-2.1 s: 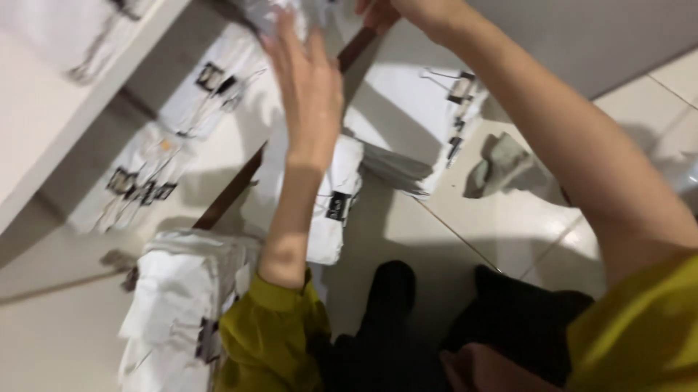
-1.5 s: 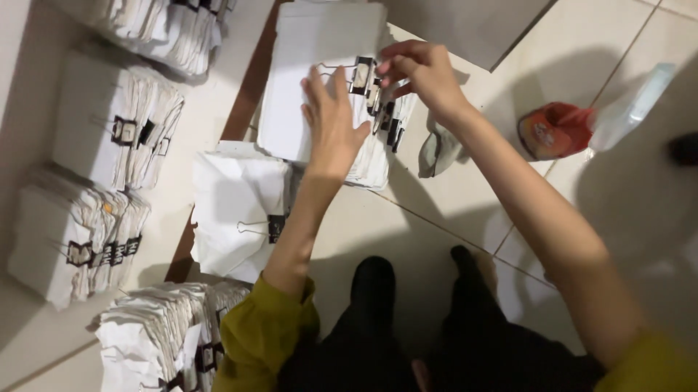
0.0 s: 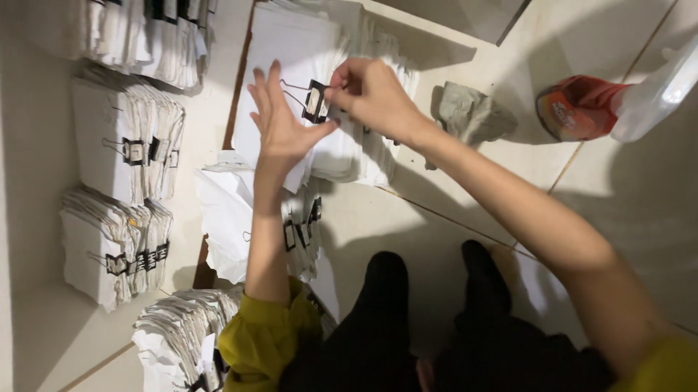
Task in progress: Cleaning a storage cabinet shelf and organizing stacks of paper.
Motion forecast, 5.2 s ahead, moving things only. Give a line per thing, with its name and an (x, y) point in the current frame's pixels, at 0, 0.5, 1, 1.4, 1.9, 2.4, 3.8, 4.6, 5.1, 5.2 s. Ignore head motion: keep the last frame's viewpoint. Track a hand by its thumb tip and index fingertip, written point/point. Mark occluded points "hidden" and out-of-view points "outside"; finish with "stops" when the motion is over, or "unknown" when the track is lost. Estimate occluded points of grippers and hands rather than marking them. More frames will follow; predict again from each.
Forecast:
white paper bundle with labeled binder clip: (292, 93) (315, 92) (348, 100) (364, 99) (332, 95) (339, 97) (329, 106) stops
left hand: (338, 124)/(273, 60) (301, 100)/(282, 71) (306, 107)/(312, 88) (329, 116)/(323, 86) (307, 109)/(290, 76) (309, 109)/(298, 81) (298, 78)/(276, 94) (298, 79)/(280, 89) (302, 83)/(279, 98) (304, 82)/(281, 104)
right hand: (328, 92)/(336, 86) (342, 81)/(363, 68) (412, 62)/(413, 52) (429, 63)/(383, 76) (384, 82)/(388, 68) (328, 94)/(329, 67) (385, 102)/(416, 126) (385, 104)/(414, 130) (384, 102)/(404, 119) (383, 107)/(401, 112)

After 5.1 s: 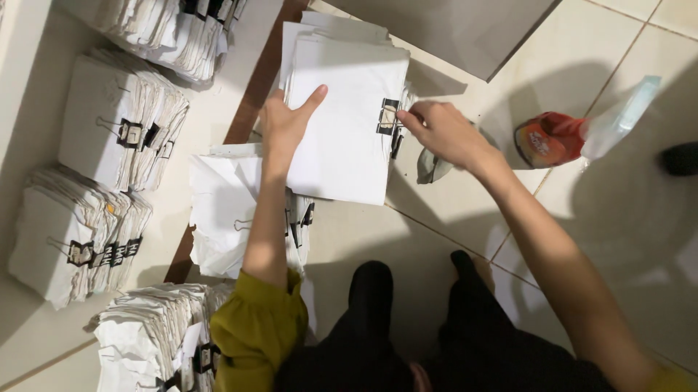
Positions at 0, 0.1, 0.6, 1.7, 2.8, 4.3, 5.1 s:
white paper bundle with labeled binder clip: (344, 121) (344, 119) (340, 121) (199, 81) outside outside outside
left hand: (326, 90)/(299, 103) (326, 90)/(301, 109) (324, 89)/(303, 106) (84, 11)/(84, 10) outside outside (352, 122)/(332, 83)
right hand: (398, 113)/(414, 131) (398, 117)/(413, 124) (364, 118)/(370, 69) (225, 6)/(225, 15) outside outside/(12, 20) (378, 108)/(378, 110)

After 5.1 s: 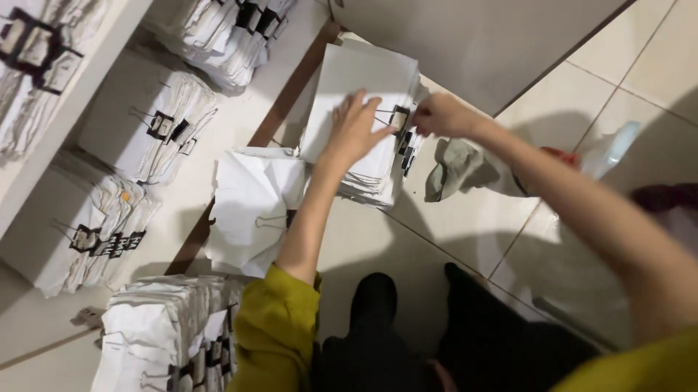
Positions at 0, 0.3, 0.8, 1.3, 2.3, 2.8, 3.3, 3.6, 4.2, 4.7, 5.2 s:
thick white paper bundle with labeled binder clip: (356, 109) (356, 109) (355, 96) (367, 92) (380, 83) (383, 85) (381, 98) (396, 97) (474, 121) (490, 154) (516, 136)
left hand: (392, 130)/(375, 95) (394, 147)/(370, 85) (384, 133)/(358, 93) (393, 127)/(375, 100) (408, 111)/(396, 73) (398, 103)/(391, 73) (350, 98)/(331, 84) (348, 85)/(343, 92) (442, 128)/(425, 122) (457, 157)/(436, 133) (434, 108)/(435, 80)
right hand: (415, 119)/(413, 122) (403, 124)/(395, 120) (399, 116)/(391, 113) (404, 82)/(377, 95) (429, 78)/(389, 80) (423, 80)/(387, 86) (394, 108)/(394, 92) (411, 119)/(417, 86) (491, 121)/(482, 111) (502, 155)/(520, 155) (458, 126)/(460, 107)

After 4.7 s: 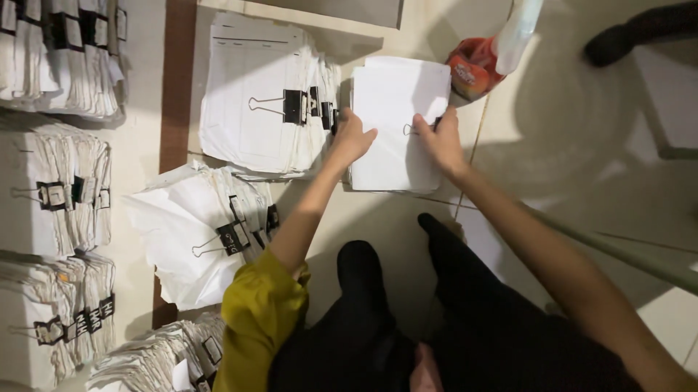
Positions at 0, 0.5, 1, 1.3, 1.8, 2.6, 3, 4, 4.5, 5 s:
printed form bundle with black binder clip: (256, 96) (256, 96) (256, 96) (247, 95) (239, 105) (261, 100) (298, 103) (381, 115) stops
white paper bundle with black binder clip: hidden hidden hidden hidden hidden hidden hidden (262, 105) (245, 101) (253, 109)
left hand: (376, 130)/(345, 110) (315, 96)/(298, 65) (301, 124)/(253, 82) (296, 133)/(249, 89) (280, 131)/(247, 104) (319, 131)/(279, 101) (340, 128)/(316, 111) (314, 114)/(310, 105) (249, 113)/(205, 109) (249, 113)/(225, 112)
right hand: (418, 115)/(440, 105) (351, 107)/(344, 85) (308, 97)/(302, 90) (300, 92)/(295, 90) (280, 96)/(270, 97) (311, 89)/(303, 94) (337, 92)/(342, 78) (372, 120)/(373, 88) (298, 121)/(289, 102) (272, 127)/(284, 102)

